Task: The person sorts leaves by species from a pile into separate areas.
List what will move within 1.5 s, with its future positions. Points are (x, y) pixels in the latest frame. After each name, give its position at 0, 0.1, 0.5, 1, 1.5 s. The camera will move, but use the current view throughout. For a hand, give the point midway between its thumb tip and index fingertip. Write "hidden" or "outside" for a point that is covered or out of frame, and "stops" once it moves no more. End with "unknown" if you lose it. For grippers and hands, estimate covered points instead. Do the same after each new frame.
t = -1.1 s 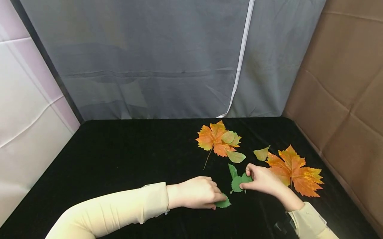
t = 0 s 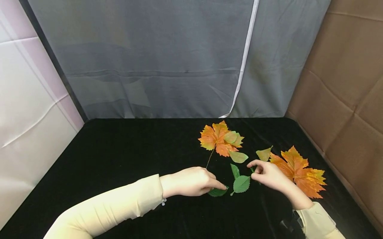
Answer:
small green leaf: (218, 191) (217, 190) (216, 190) (197, 156) (147, 125)
left hand: (210, 186) (210, 185) (208, 184) (188, 151) (138, 121)

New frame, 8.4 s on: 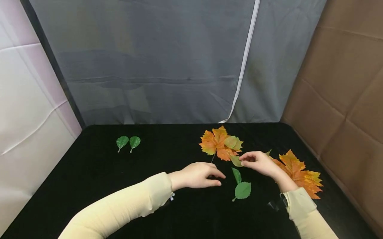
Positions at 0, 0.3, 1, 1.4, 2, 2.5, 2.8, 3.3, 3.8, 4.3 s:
small green leaf: (242, 191) (242, 191) (245, 191) (232, 187) (221, 184) (175, 139) (155, 130) (147, 136) (147, 140) (148, 140)
narrow curled green leaf: (237, 175) (237, 175) (237, 175) (235, 174) (237, 175) (237, 174) (236, 174) (236, 174) (236, 173) (233, 167)
left hand: (215, 180) (234, 189) (229, 193) (223, 182) (213, 180) (168, 139) (147, 129) (139, 134) (140, 138) (140, 140)
right hand: (232, 161) (229, 168) (227, 170) (225, 169) (224, 171) (223, 173) (224, 173) (224, 172) (224, 172) (221, 165)

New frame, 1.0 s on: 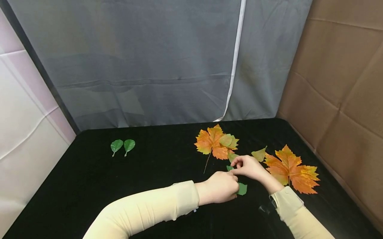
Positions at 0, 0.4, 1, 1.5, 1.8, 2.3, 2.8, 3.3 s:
small green leaf: (241, 189) (228, 186) (216, 183) (169, 140) (148, 132) (142, 138) (142, 142) (143, 143)
left hand: (225, 193) (218, 181) (208, 180) (162, 140) (140, 131) (133, 137) (134, 141) (135, 142)
right hand: (223, 169) (221, 168) (220, 170) (219, 172) (220, 172) (220, 172) (220, 171) (216, 164)

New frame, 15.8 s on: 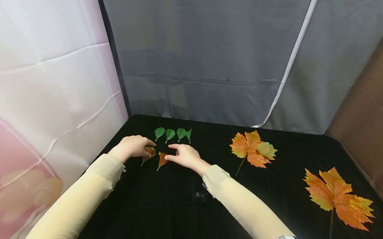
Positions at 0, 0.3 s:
left hand: (145, 151) (165, 144)
right hand: (159, 151) (189, 147)

